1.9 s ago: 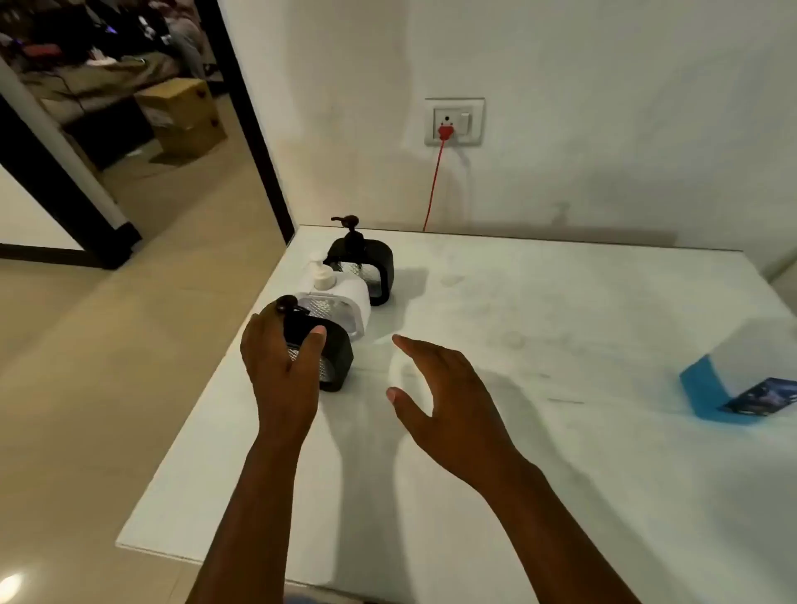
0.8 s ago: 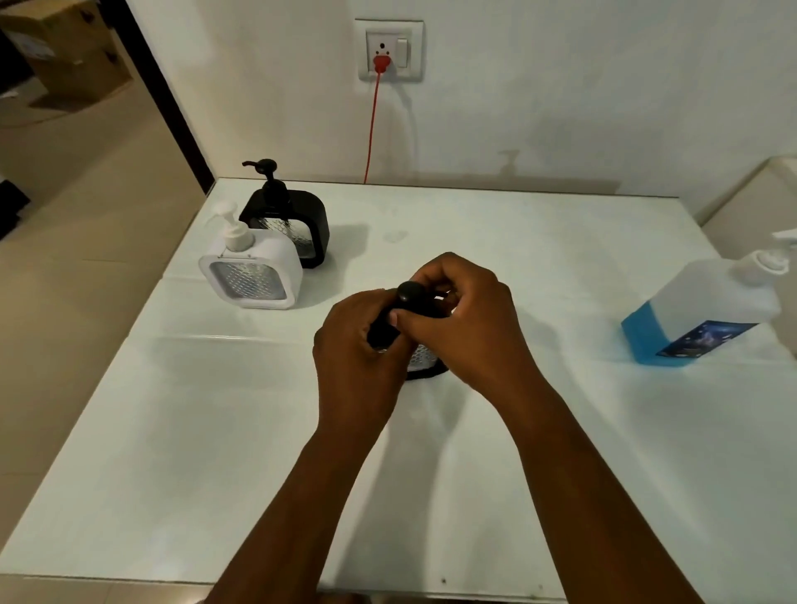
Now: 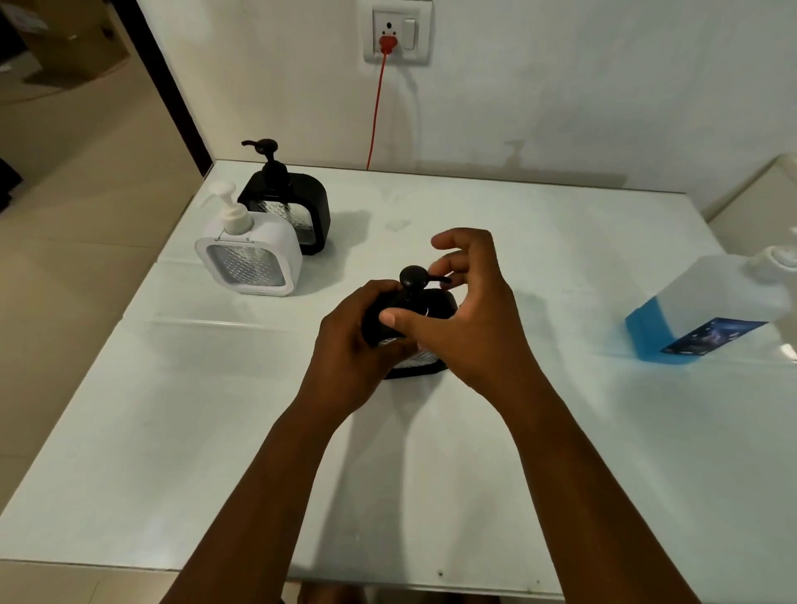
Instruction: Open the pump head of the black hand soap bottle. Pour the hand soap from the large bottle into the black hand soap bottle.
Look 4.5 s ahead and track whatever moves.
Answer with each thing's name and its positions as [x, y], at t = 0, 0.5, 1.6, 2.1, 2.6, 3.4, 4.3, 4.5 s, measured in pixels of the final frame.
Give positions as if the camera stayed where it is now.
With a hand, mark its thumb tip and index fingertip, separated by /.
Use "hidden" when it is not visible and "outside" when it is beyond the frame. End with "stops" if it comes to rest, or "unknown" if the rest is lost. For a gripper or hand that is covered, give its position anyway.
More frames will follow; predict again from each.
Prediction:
black square soap bottle: [410, 335] [409, 330] [415, 336] [416, 335] [410, 322] [418, 333] [406, 333] [391, 332]
black pump head with tube: [415, 288] [417, 290] [444, 253] [544, 241] [488, 338] [466, 334] stops
large clear pump bottle of blue soap: [710, 308] [710, 308] [710, 308] [710, 308] [710, 308] [710, 308] [558, 271] [500, 301]
left hand: [412, 339]/[401, 292] [414, 343]/[408, 291] [431, 342]/[414, 291] [422, 345]/[410, 300] [443, 337]/[391, 271] [388, 269]/[388, 245] [415, 335]/[395, 259] [410, 332]/[384, 260]
right hand: [389, 316]/[432, 247] [409, 316]/[445, 236] [418, 268]/[450, 237] [516, 218]/[541, 222] [462, 321]/[491, 317] [684, 262]/outside [547, 249]/[638, 232] [475, 285]/[557, 260]

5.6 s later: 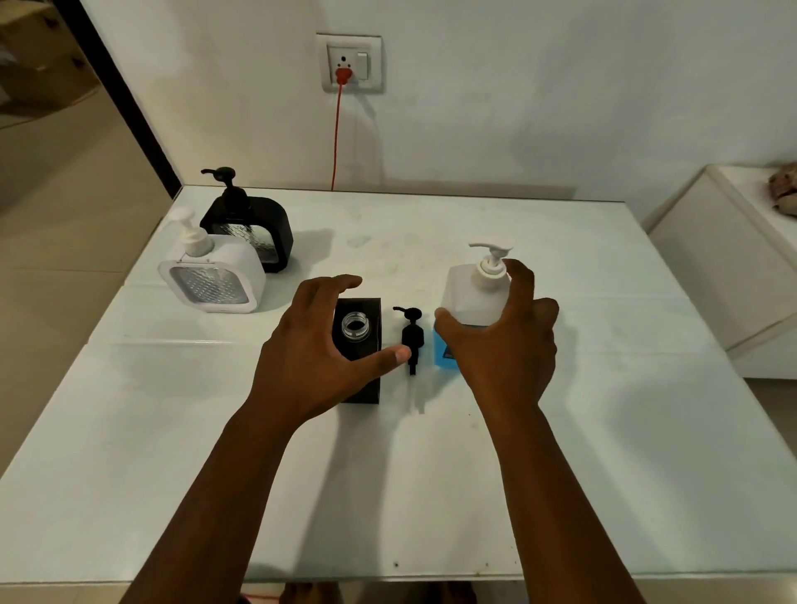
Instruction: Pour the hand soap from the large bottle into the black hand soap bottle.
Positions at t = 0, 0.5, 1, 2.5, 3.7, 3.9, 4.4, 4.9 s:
black square soap bottle: [357, 349] [359, 351] [359, 350] [436, 284] stops
left hand: [407, 350]/[358, 277] [507, 219]/[507, 175] [376, 420]/[360, 290] [472, 345]/[425, 227] [462, 340]/[425, 225] [460, 342]/[428, 227] stops
right hand: [437, 309]/[510, 266] [425, 310]/[491, 269] [511, 227]/[496, 194] [460, 209]/[436, 235] [441, 180]/[430, 237] [444, 184]/[436, 239] [451, 175]/[433, 241] [456, 178]/[435, 243]

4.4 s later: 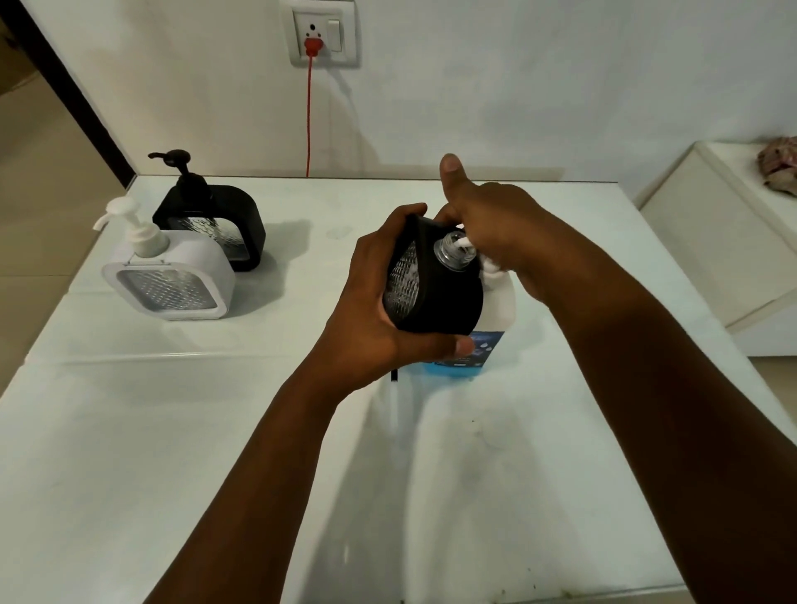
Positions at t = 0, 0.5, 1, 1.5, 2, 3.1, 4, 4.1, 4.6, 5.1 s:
black square soap bottle: [433, 278] [431, 281] [431, 280] [433, 280] [432, 285] [427, 291] stops
left hand: [466, 350]/[422, 214] [466, 353]/[425, 217] [469, 353]/[423, 218] [471, 353]/[423, 218] [467, 357]/[422, 225] [461, 360]/[417, 229] [458, 356]/[414, 230] [457, 359]/[416, 231] [459, 362]/[419, 233] [458, 358]/[424, 231]
right hand: [447, 150]/[427, 229] [453, 153]/[429, 231] [457, 153]/[430, 234] [464, 163]/[436, 234] [461, 162]/[435, 235] [453, 165]/[427, 241] [439, 178]/[426, 251] [441, 179]/[426, 248] [451, 179]/[435, 243] [433, 178]/[435, 232]

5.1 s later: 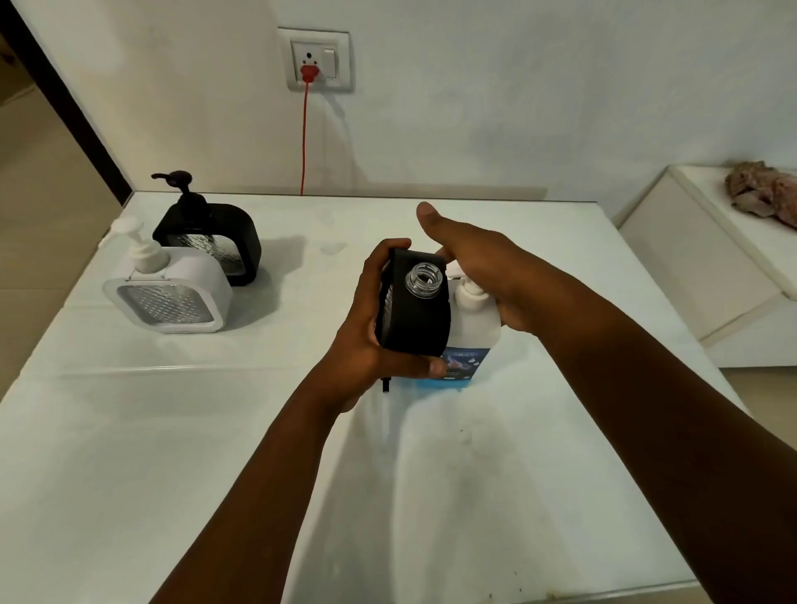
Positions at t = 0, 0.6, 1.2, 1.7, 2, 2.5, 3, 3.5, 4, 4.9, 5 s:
left hand: [447, 369]/[414, 250] [447, 372]/[418, 248] [442, 374]/[418, 250] [445, 373]/[418, 250] [442, 377]/[418, 251] [442, 379]/[417, 251] [436, 377]/[417, 249] [434, 379]/[420, 249] [440, 380]/[418, 248] stops
right hand: [422, 202]/[425, 250] [426, 197]/[424, 246] [439, 186]/[425, 234] [438, 195]/[427, 239] [430, 191]/[423, 244] [439, 178]/[422, 249] [439, 191]/[425, 255] [434, 188]/[428, 262] [448, 183]/[432, 248] [455, 187]/[438, 246] [454, 186]/[438, 250]

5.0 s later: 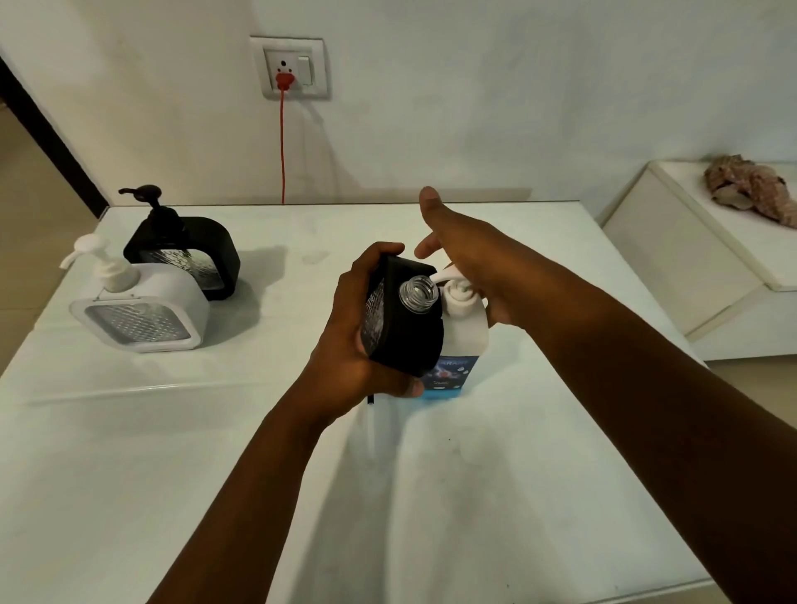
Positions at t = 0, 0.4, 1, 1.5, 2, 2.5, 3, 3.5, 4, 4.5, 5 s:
right hand: [428, 191]/[417, 256] [433, 199]/[426, 249] [433, 184]/[433, 229] [441, 193]/[441, 225] [441, 198]/[436, 219] [435, 205]/[432, 224] [441, 218]/[434, 230] [439, 212]/[438, 230] [448, 200]/[435, 242] [444, 195]/[426, 244] [435, 200]/[418, 254]

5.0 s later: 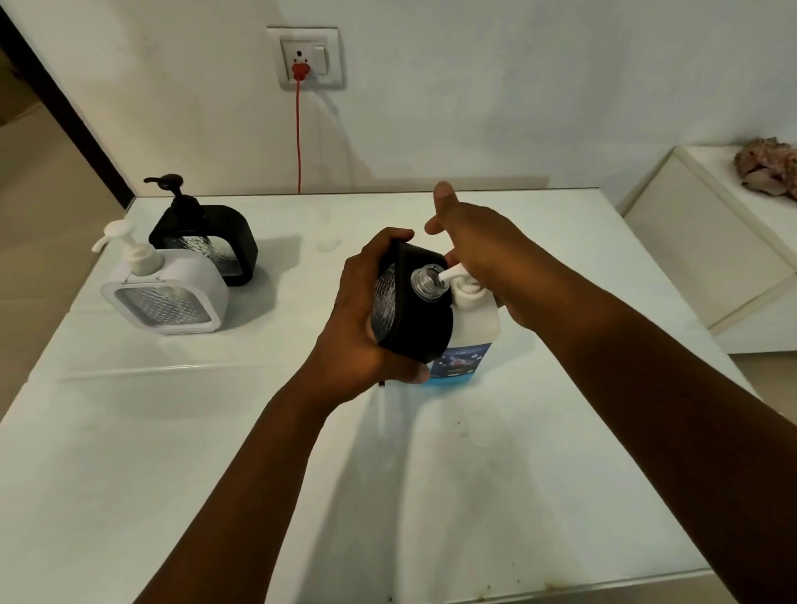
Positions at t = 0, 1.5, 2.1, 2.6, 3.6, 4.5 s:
right hand: [444, 184]/[429, 238] [447, 198]/[425, 233] [446, 193]/[425, 230] [443, 185]/[428, 229] [449, 199]/[439, 214] [446, 199]/[432, 217]

